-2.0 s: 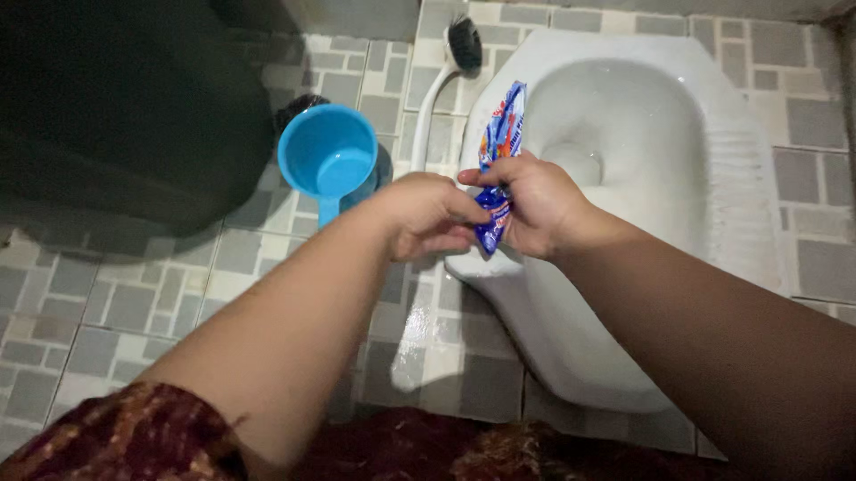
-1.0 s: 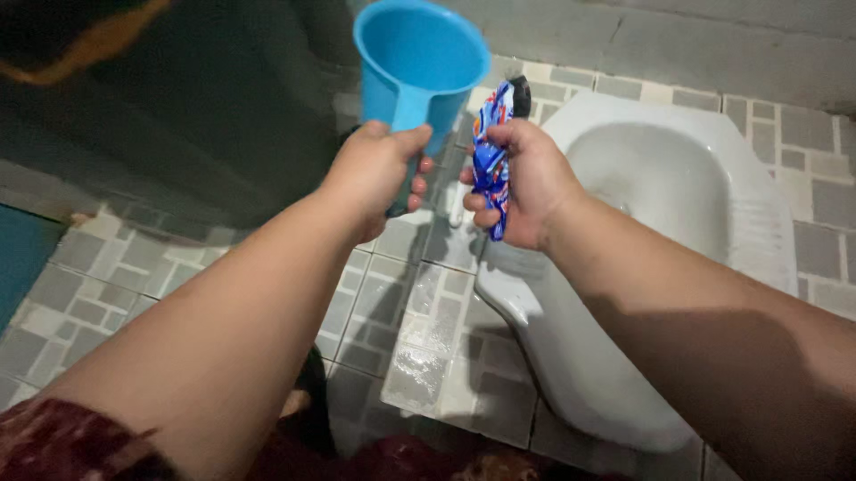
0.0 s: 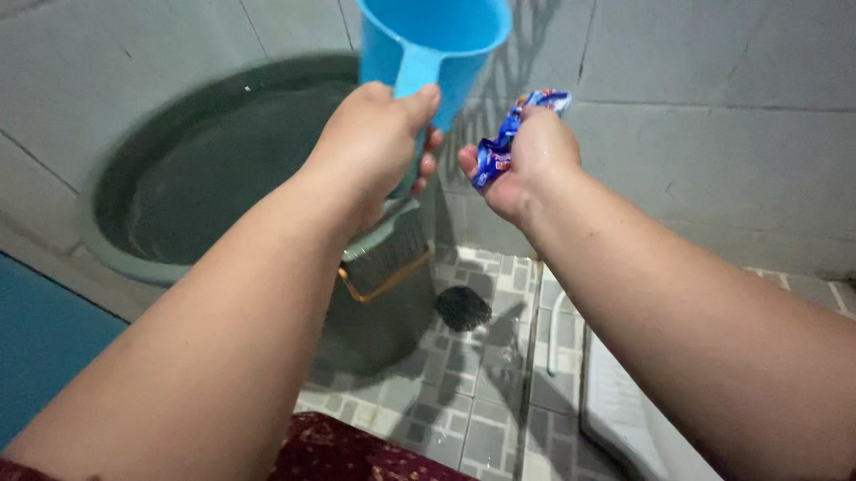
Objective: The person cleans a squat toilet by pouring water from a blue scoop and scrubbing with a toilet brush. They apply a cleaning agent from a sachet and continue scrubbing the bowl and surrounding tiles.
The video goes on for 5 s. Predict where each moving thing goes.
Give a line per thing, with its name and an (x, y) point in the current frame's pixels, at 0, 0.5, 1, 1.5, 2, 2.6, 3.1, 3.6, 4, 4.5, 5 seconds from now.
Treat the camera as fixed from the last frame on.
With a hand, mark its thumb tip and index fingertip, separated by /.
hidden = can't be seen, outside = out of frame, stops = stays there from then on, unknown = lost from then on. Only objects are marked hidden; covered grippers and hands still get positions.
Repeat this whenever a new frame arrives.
blue plastic water scoop: (431, 40) (273, 128) (350, 166) (413, 47) (612, 73) (544, 261) (509, 335) (522, 335) stops
blue detergent sachet: (511, 134) (496, 149) (505, 170) (560, 144) (653, 139) (620, 263) (593, 343) (572, 335) (552, 337) (571, 346) (595, 338)
white toilet brush: (556, 314) (556, 314) (556, 314) (556, 314) (556, 314) (556, 314) (556, 314) (556, 314) (556, 314) (609, 300) outside
left hand: (434, 93)/(429, 115) (327, 207)/(314, 190) (350, 180)/(350, 197) outside/(386, 22) (594, 54)/(586, 73) (557, 306)/(543, 307) (507, 395)/(493, 383) (558, 371)/(535, 326) (559, 362)/(554, 351) (581, 357)/(571, 366) (599, 344)/(602, 368)
right hand: (526, 108)/(502, 112) (513, 125)/(486, 143) (521, 148)/(497, 160) (581, 120)/(563, 125) (679, 111)/(659, 114) (633, 246)/(611, 248) (592, 335)/(584, 339) (568, 333)/(564, 336) (574, 348)/(576, 345) (579, 372)/(590, 381) (835, 474)/(837, 470)

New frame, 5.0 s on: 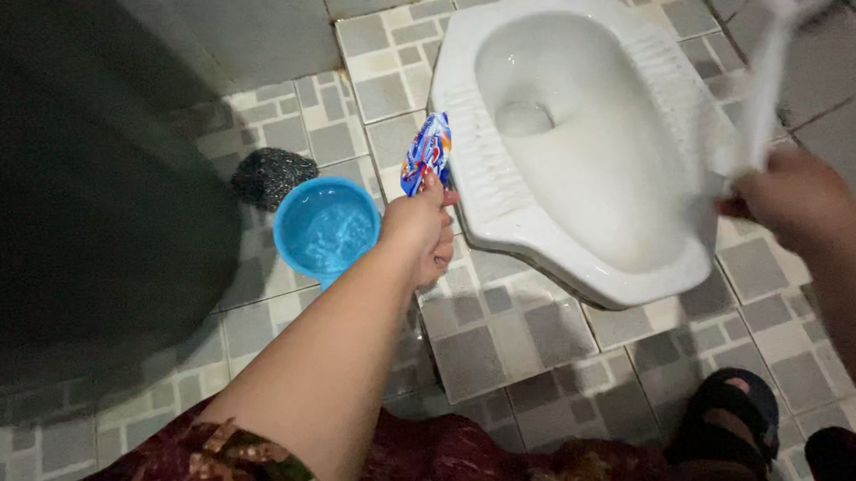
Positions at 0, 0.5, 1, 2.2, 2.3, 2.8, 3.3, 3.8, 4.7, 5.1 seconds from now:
blue plastic water scoop: (328, 230) (328, 230) (328, 230) (328, 230) (328, 230) (328, 230) (328, 230) (340, 231) (280, 284) (280, 284)
blue detergent sachet: (427, 167) (451, 184) (466, 163) (458, 89) (457, 86) (439, 83) (289, 193) (268, 345) stops
white toilet brush: (766, 80) (767, 151) (767, 151) (767, 151) (767, 151) (767, 151) (767, 151) (767, 151) (767, 151) (778, 147)
left hand: (436, 172)/(454, 203) (432, 153)/(466, 201) (473, 191)/(469, 195) (452, 316)/(456, 262) (450, 312)/(455, 260) (472, 306)/(455, 248) (320, 220)/(293, 221) (380, 272)/(341, 279) (296, 299)/(220, 324) (483, 250)/(459, 218)
right hand: (730, 169)/(728, 160) (702, 184)/(727, 158) (454, 152)/(440, 168) (421, 5)/(436, 40) (419, 5)/(434, 42) (448, 51)/(443, 59) (391, 155)/(395, 159) (436, 186)/(436, 198) (482, 186)/(474, 185) (760, 187)/(782, 169)

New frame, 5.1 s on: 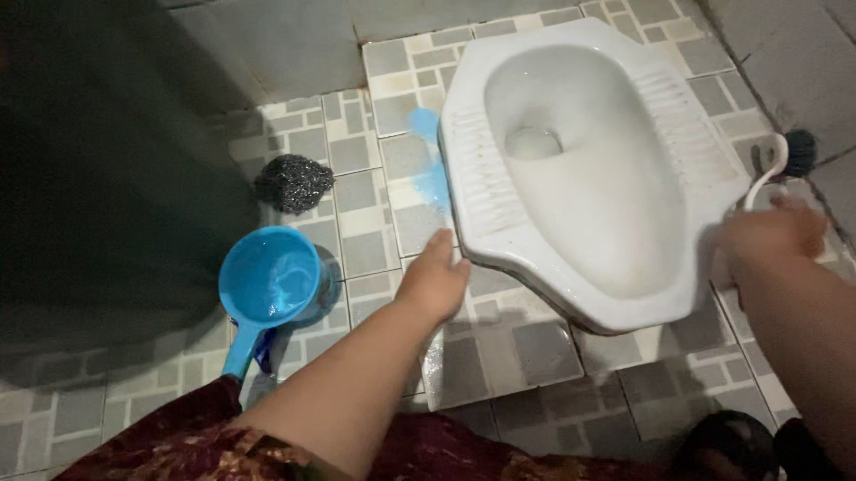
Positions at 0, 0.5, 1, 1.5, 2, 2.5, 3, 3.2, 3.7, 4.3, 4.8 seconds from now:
white toilet brush: (758, 184) (800, 178) (450, 245) (420, 118) (415, 112) (426, 112) (405, 105) (429, 21) (420, 26) (440, 23) (435, 149)
left hand: (465, 261)/(445, 230) (465, 279)/(443, 239) (462, 252)/(436, 219) (441, 281)/(428, 231) (432, 251)/(436, 217) (407, 283)/(414, 179) (406, 279)/(416, 176) (404, 279)/(417, 176) (401, 278)/(417, 175) (405, 279)/(419, 173) (423, 274)/(403, 174)
right hand: (743, 222)/(765, 206) (765, 208)/(791, 199) (487, 281)/(487, 243) (451, 166)/(444, 119) (460, 164)/(443, 110) (466, 150)/(464, 113) (447, 148)/(441, 110) (450, 45)/(459, 21) (440, 42)/(444, 16) (454, 59)/(460, 36) (471, 192)/(470, 169)

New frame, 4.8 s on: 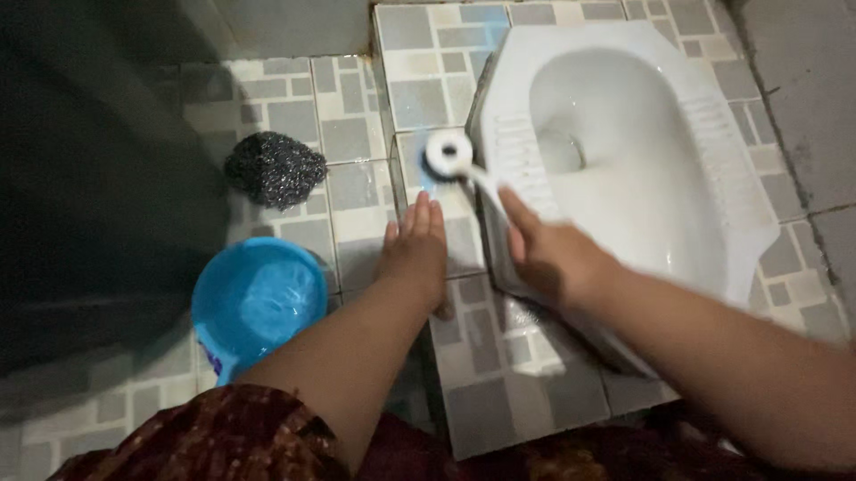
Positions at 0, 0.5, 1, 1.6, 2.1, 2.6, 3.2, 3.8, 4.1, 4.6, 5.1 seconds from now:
white toilet brush: (481, 180) (538, 324) (476, 204) (464, 124) (483, 209) (551, 372) (613, 424) (601, 392) (624, 406) (502, 361) (479, 266)
left hand: (443, 321)/(430, 199) (455, 317)/(462, 252) (429, 339)/(445, 275) (433, 329)/(455, 277) (431, 315)/(448, 266) (448, 386)/(505, 317) outside/(550, 381) (513, 478)/(507, 344) (486, 473)/(495, 357) (518, 406)/(501, 355) (496, 285)/(457, 267)
right hand: (515, 235)/(509, 204) (587, 398)/(550, 321) (501, 254)/(499, 210) (484, 169)/(480, 135) (520, 282)/(504, 227) (594, 444)/(560, 378) outside/(629, 415) (668, 458)/(628, 403) outside/(649, 417) (540, 453)/(526, 383) (481, 341)/(495, 289)

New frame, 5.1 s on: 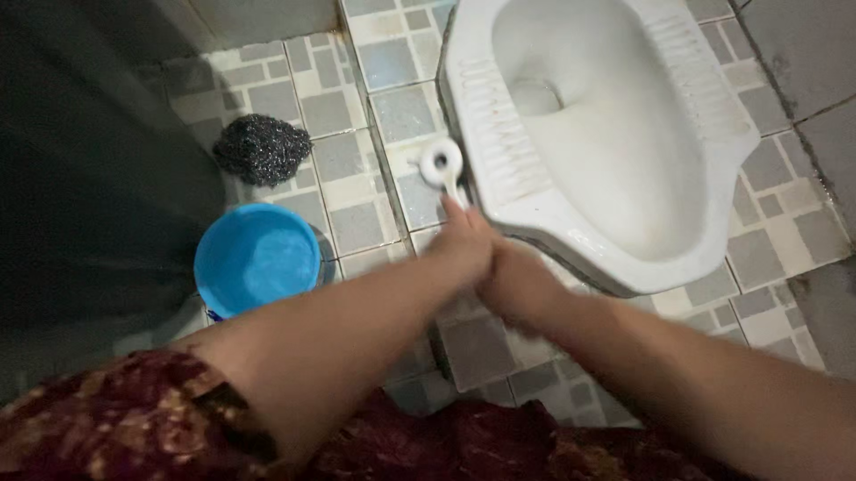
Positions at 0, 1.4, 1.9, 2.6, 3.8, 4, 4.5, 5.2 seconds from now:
white toilet brush: (453, 191) (467, 237) (439, 154) (442, 168) (588, 286) (523, 164) (535, 218) (629, 250)
left hand: (474, 211)/(435, 201) (479, 285)/(447, 215) (452, 195)/(419, 135) (460, 209)/(431, 159) (524, 285)/(443, 259) (496, 277)/(440, 266) (429, 299)/(445, 295) (641, 254)/(587, 248)
right hand: (458, 259)/(469, 209) (482, 324)/(483, 266) (457, 221)/(454, 166) (463, 221)/(454, 180) (652, 300)/(600, 278) (573, 191)/(531, 169) (588, 221)/(549, 207) (715, 279)/(662, 252)

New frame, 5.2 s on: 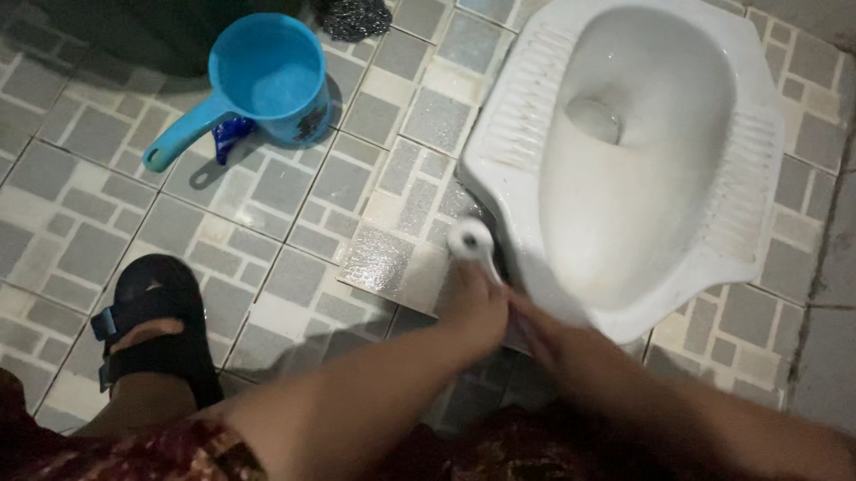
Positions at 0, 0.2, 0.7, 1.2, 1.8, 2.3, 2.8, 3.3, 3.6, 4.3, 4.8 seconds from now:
white toilet brush: (490, 271) (465, 231) (456, 235) (454, 253) (422, 269) (586, 446) (596, 395) (583, 393) (640, 346) (569, 408) (587, 366)
left hand: (500, 285)/(470, 255) (490, 257)/(454, 224) (462, 238)/(450, 211) (462, 301)/(450, 251) (405, 325)/(424, 321) (484, 367)/(538, 352) (491, 336)/(544, 334) (518, 355)/(563, 339) (523, 356)/(570, 346) (528, 357)/(574, 346) (512, 344)/(567, 338)
right hand: (522, 333)/(507, 288) (489, 307)/(497, 267) (454, 303)/(466, 257) (456, 344)/(462, 321) (407, 359)/(433, 315) outside/(580, 467) (599, 411)/(618, 397) (569, 415)/(594, 400) (621, 373)/(645, 368) (539, 430)/(584, 417) (555, 386)/(608, 378)

